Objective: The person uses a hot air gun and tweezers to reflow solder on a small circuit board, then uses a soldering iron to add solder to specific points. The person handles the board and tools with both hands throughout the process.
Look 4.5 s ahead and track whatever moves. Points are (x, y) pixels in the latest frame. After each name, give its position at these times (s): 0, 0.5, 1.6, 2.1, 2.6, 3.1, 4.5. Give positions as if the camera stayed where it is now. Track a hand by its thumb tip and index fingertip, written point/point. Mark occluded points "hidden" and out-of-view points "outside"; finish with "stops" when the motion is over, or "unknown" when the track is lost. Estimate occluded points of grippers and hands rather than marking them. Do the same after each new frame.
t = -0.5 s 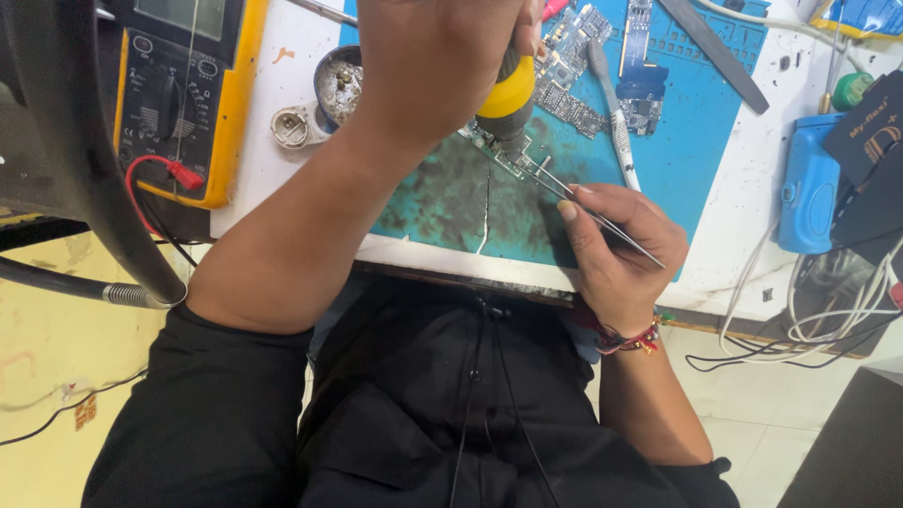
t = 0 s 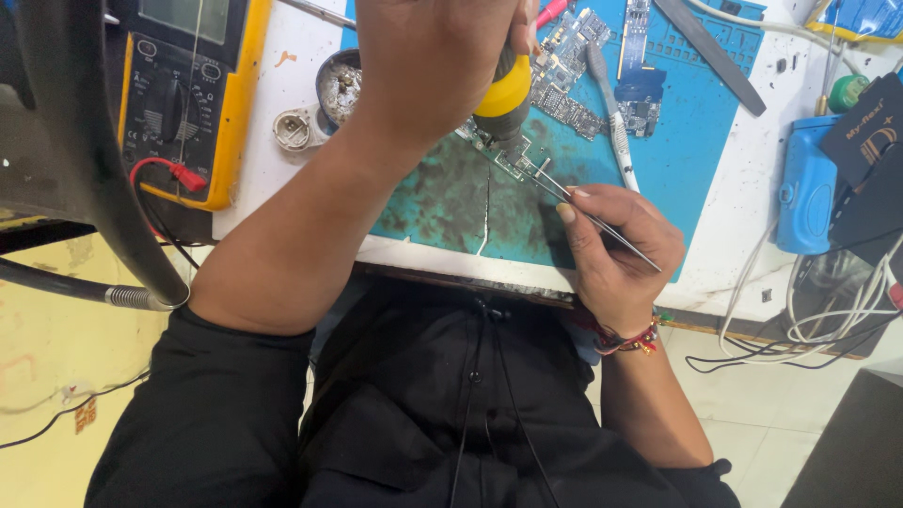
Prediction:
black and yellow hot air gun: hidden (501, 81) hidden (193, 242) hidden hidden hidden
metal tweezers: (595, 220) (594, 222) (615, 210) (657, 218) (678, 213) (673, 219) (654, 212)
white and grey handled brush: (614, 121) (614, 121) (614, 121) (614, 121) (614, 121) (614, 121) (588, 127)
tiny black chip: hidden hidden (549, 150) (590, 154) (659, 156) (624, 156) (581, 156)
right hand: (567, 209)/(579, 197) (566, 208)/(578, 198) (595, 203)/(611, 189) (645, 209)/(657, 196) (702, 225)/(694, 227) (697, 227)/(685, 207) (634, 205)/(653, 192)

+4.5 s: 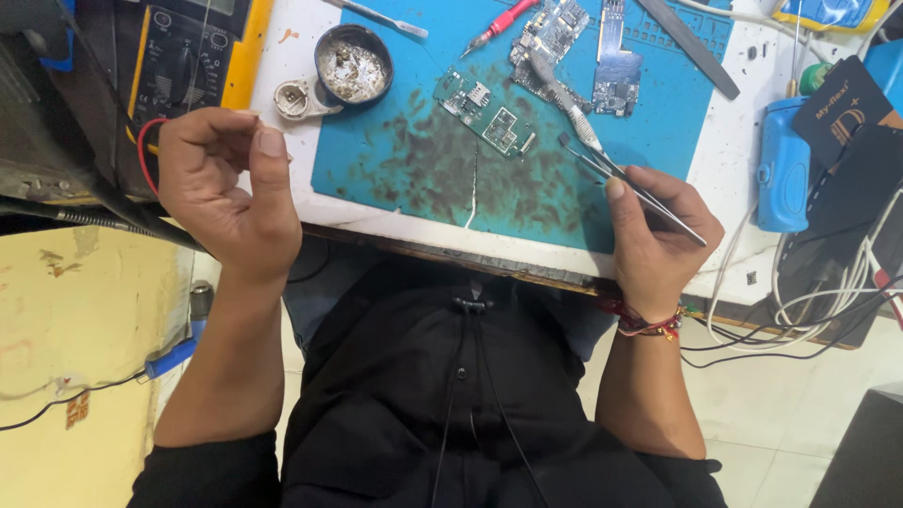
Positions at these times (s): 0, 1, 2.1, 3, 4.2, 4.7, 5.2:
metal tweezers: (635, 192) (645, 185) (531, 228) (528, 219) stops
round black flux tin: (353, 66) (353, 66) (460, 187) stops
white and grey handled brush: (569, 107) (685, 57) stops
left hand: (267, 133)/(247, 133) (345, 123)/(288, 61) (478, 221)/(443, 150) stops
right hand: (616, 185)/(634, 173) (632, 178)/(651, 159) (510, 219)/(519, 207) (509, 215)/(521, 200) (516, 213)/(529, 196) stops

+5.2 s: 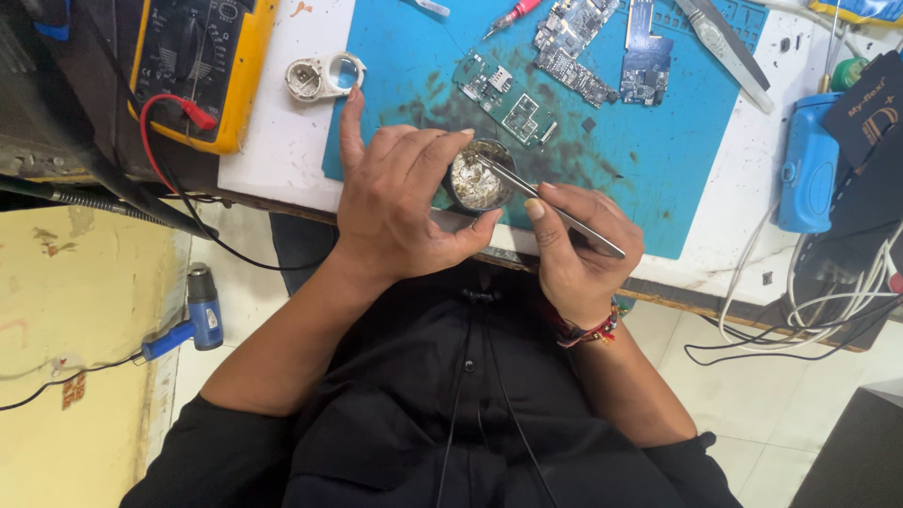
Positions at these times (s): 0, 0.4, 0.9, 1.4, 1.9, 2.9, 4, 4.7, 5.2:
metal tweezers: (553, 207) (554, 206) (549, 206) (568, 208) (599, 185) (596, 183) (555, 197) stops
round black flux tin: (481, 175) (483, 176) (482, 178) (477, 169) (368, 1) (366, 8) stops
left hand: (496, 212)/(464, 134) (496, 211)/(465, 134) (495, 209)/(464, 134) (490, 202)/(458, 122) (390, 54)/outside (472, 146)/(473, 117) stops
right hand: (533, 201)/(546, 187) (533, 199)/(547, 182) (524, 200)/(537, 185) (553, 206)/(566, 190) (576, 180)/(589, 162) (576, 181)/(591, 163) (549, 206)/(546, 188) stops

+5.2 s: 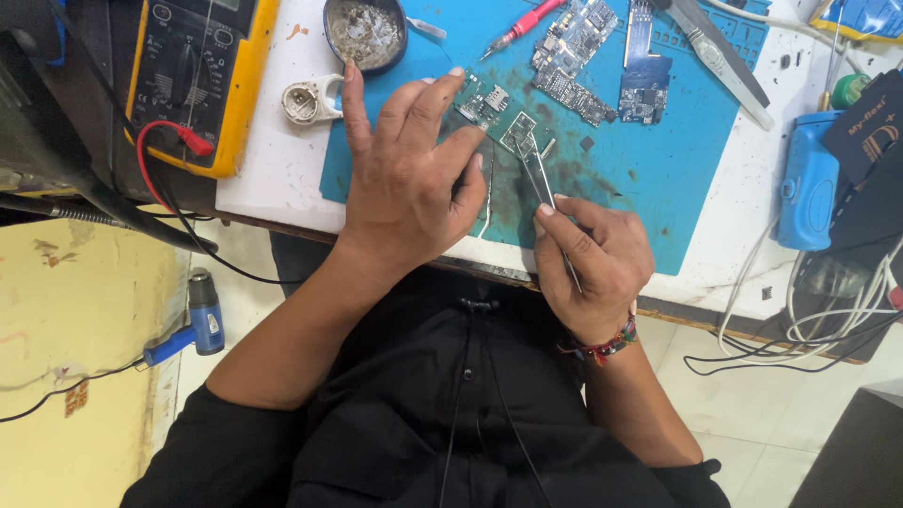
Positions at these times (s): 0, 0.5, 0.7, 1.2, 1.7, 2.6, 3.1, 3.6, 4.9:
metal tweezers: (552, 212) (551, 213) (556, 218) (552, 214) (555, 215) (556, 214) (542, 243) (385, 133) (425, 135)
right hand: (544, 223)/(544, 207) (549, 226)/(546, 209) (553, 228)/(550, 211) (547, 225)/(546, 208) (550, 223)/(549, 207) (551, 224)/(549, 206) (538, 249)/(555, 246) outside (833, 207)/(837, 194)

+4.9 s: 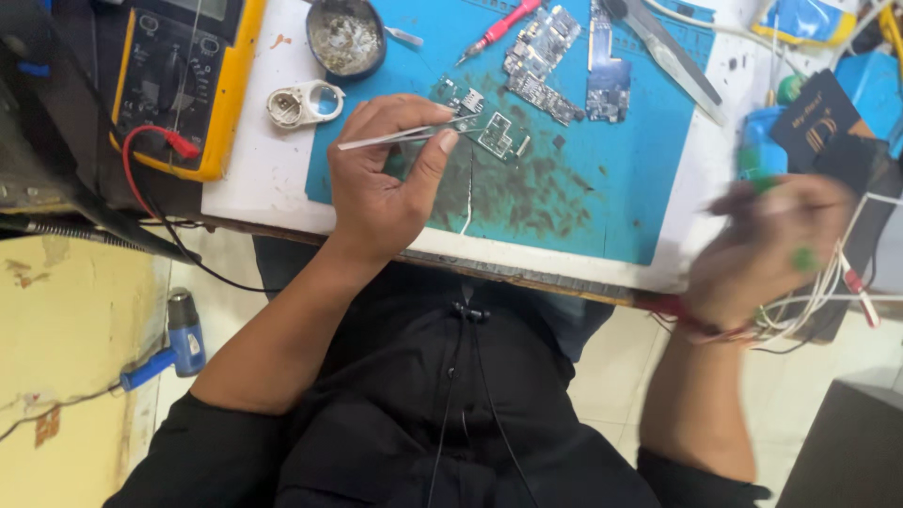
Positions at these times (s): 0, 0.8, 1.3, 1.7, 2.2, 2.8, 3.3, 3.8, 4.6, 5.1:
green soldering iron: (783, 226) (567, 214) stops
right hand: (780, 190)/(784, 179) (557, 211)/(572, 202) stops

